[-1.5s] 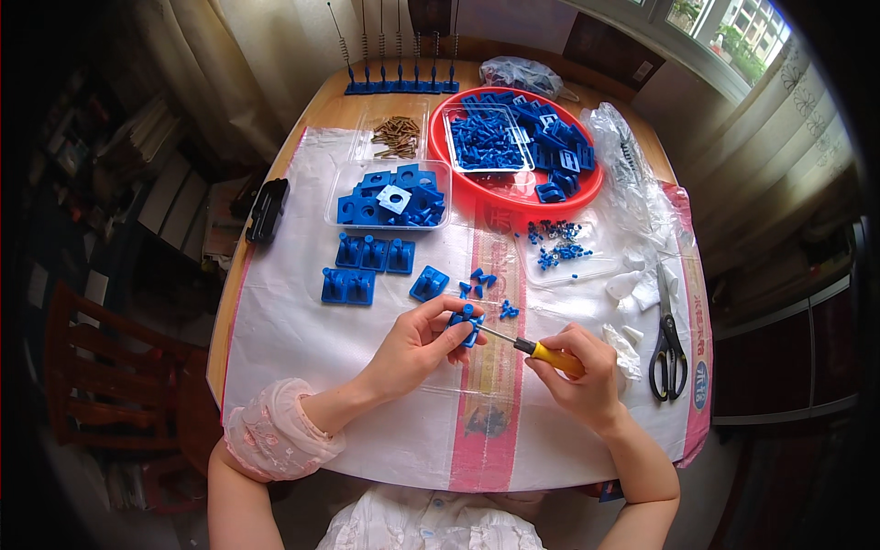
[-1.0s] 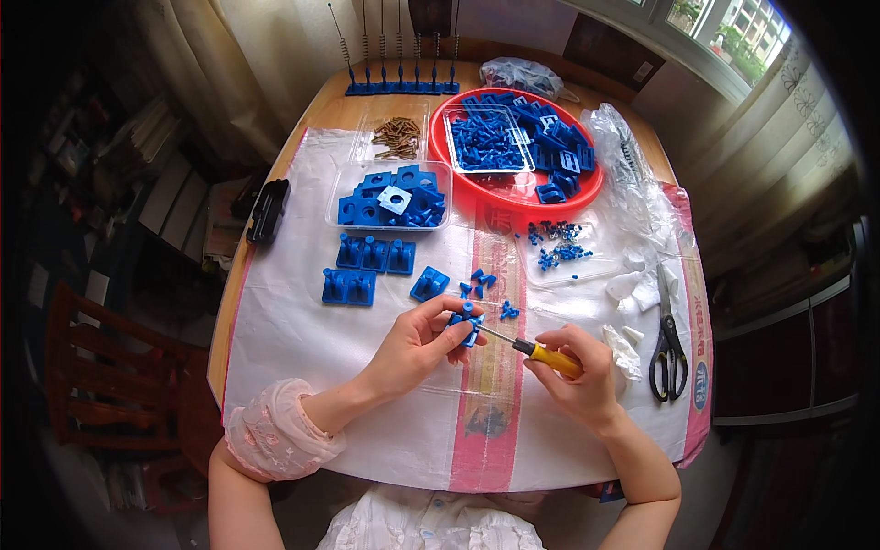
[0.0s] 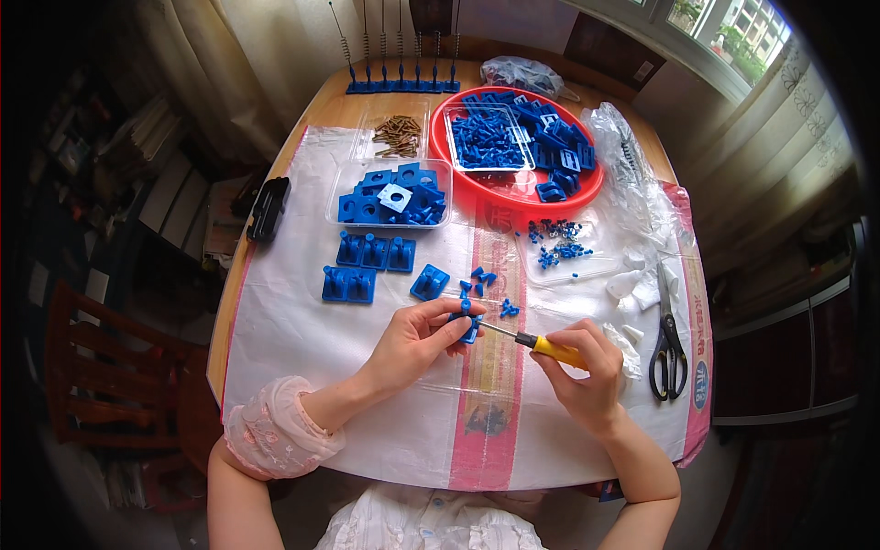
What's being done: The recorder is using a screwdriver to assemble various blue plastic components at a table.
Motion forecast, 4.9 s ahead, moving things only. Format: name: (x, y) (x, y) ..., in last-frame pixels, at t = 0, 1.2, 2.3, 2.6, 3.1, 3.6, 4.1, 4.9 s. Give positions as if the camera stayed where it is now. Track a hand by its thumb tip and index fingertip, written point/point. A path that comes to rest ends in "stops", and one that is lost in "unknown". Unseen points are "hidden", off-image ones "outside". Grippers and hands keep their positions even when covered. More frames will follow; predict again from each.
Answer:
right hand: (538, 351)/(554, 338) (534, 355)/(532, 361) (531, 364)/(531, 368) (527, 362)/(543, 352) (531, 358)/(543, 345) (538, 359)/(552, 347) (531, 362)/(546, 346) (531, 361)/(546, 352)

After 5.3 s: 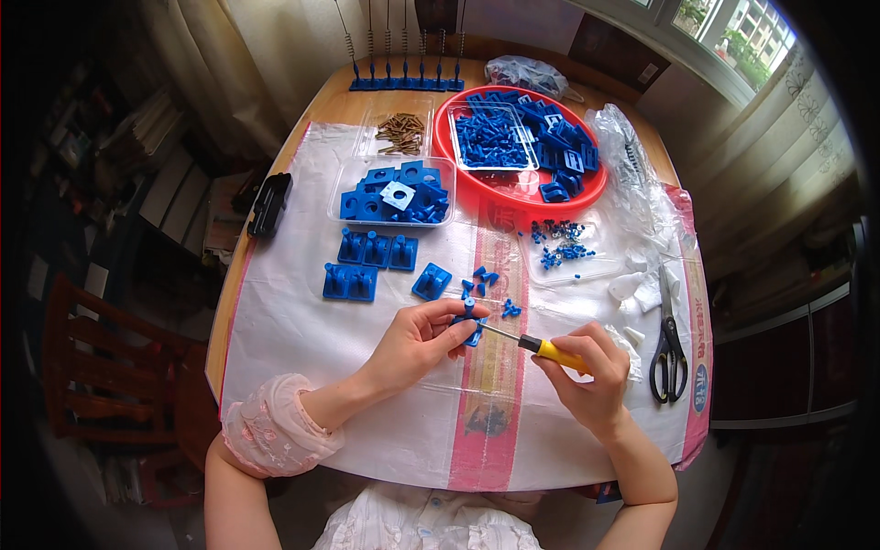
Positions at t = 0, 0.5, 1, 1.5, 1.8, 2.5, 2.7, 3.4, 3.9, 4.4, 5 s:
left hand: (475, 328)/(487, 315) (474, 327)/(479, 312) (477, 334)/(479, 313) (479, 343)/(483, 313) (482, 346)/(485, 313) (479, 336)/(489, 312) (480, 341)/(491, 316) (480, 337)/(480, 314) (471, 318)/(481, 294) (473, 326)/(482, 299) (471, 326)/(482, 299)
right hand: (540, 355)/(558, 345) (532, 362)/(545, 351) (542, 357)/(555, 342) (533, 362)/(543, 346) (532, 364)/(547, 358) (532, 364)/(540, 356) (531, 365)/(538, 352) (535, 362)/(538, 356) (537, 358)/(552, 346) stops

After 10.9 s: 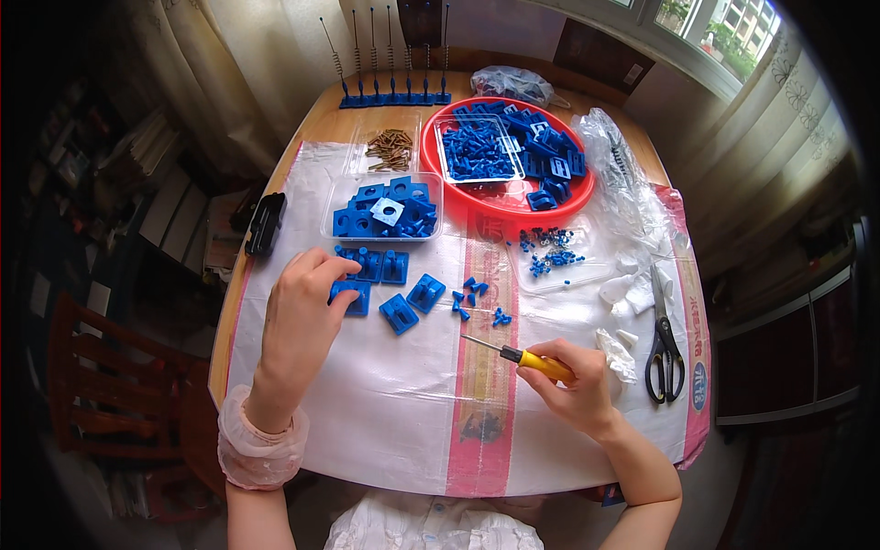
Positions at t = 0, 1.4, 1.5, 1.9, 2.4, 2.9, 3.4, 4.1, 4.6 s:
blue plastic base with peg: (356, 298) (456, 330) (460, 333) (460, 329) (460, 332) (459, 334) stops
left hand: (353, 294)/(354, 269) (453, 323)/(460, 311) (456, 328)/(464, 318) (451, 325)/(467, 317) (456, 331)/(471, 320) (457, 331)/(474, 323) (460, 333)/(473, 322) (460, 335)/(475, 325) (461, 342)/(477, 329)

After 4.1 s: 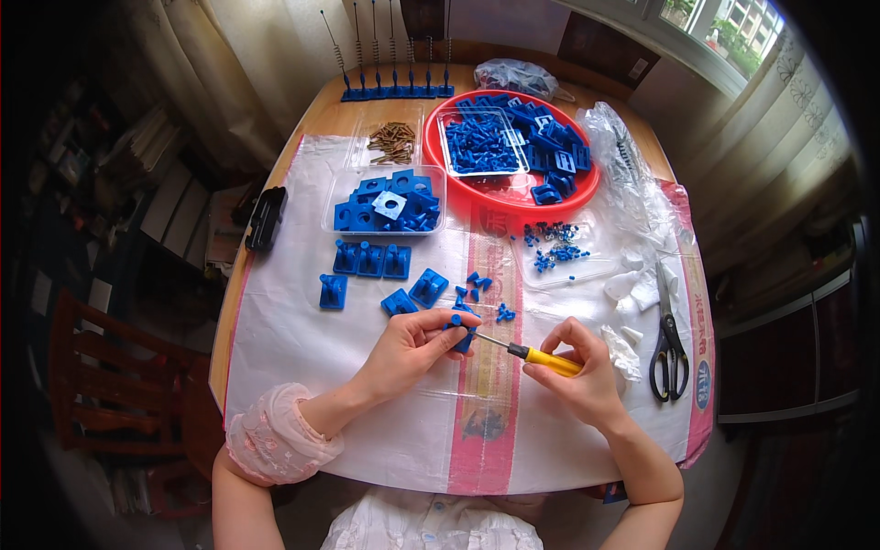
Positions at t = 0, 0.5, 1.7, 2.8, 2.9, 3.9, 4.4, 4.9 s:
blue plastic base with peg: (400, 305) (400, 305) (400, 305) (400, 305) (400, 305) (400, 305) (395, 305) (378, 294)
blue plastic base with peg: (461, 334) (462, 337) (460, 338) (361, 279) (358, 281) (375, 308) hidden hidden
left hand: (464, 331)/(479, 320) (465, 338)/(481, 325) (469, 339)/(483, 326) (385, 288)/(392, 269) (375, 285)/(378, 266) (395, 320)/(390, 295) (388, 305)/(390, 294) (370, 293)/(372, 284)
right hand: (529, 363)/(548, 355) (530, 363)/(538, 360) (527, 367)/(530, 372) (536, 361)/(536, 365) (535, 360)/(535, 365) (525, 368)/(525, 372) stops

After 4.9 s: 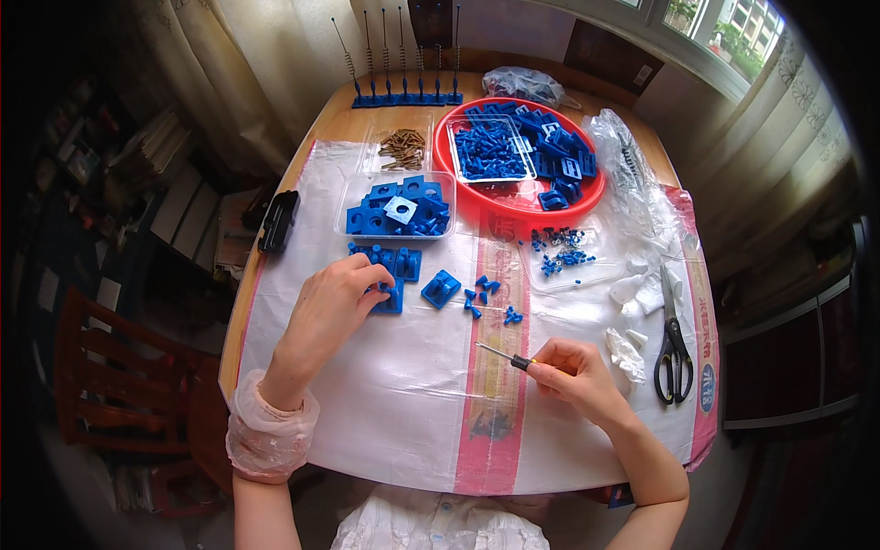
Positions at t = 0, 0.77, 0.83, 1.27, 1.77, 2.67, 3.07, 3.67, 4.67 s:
blue plastic base with peg: (440, 289) (443, 292) (436, 299) (415, 296) stops
blue plastic base with peg: (343, 290) (343, 290) (343, 290) (343, 290) (339, 293) (480, 340) (484, 335) (479, 328) (466, 327)
left hand: (381, 295)/(383, 286) (422, 297)/(446, 279) (421, 298)/(443, 283) (404, 291)/(417, 276) (334, 292)/(335, 269) (472, 339)/(476, 318) (471, 334)/(483, 321) (472, 337)/(473, 321) (473, 348)/(474, 324)
right hand: (531, 371)/(531, 375) (529, 370)/(531, 375) (529, 370)/(530, 375) (530, 370)/(529, 375) (529, 371)/(531, 376) (531, 377)/(546, 366) (537, 370)/(549, 355) stops

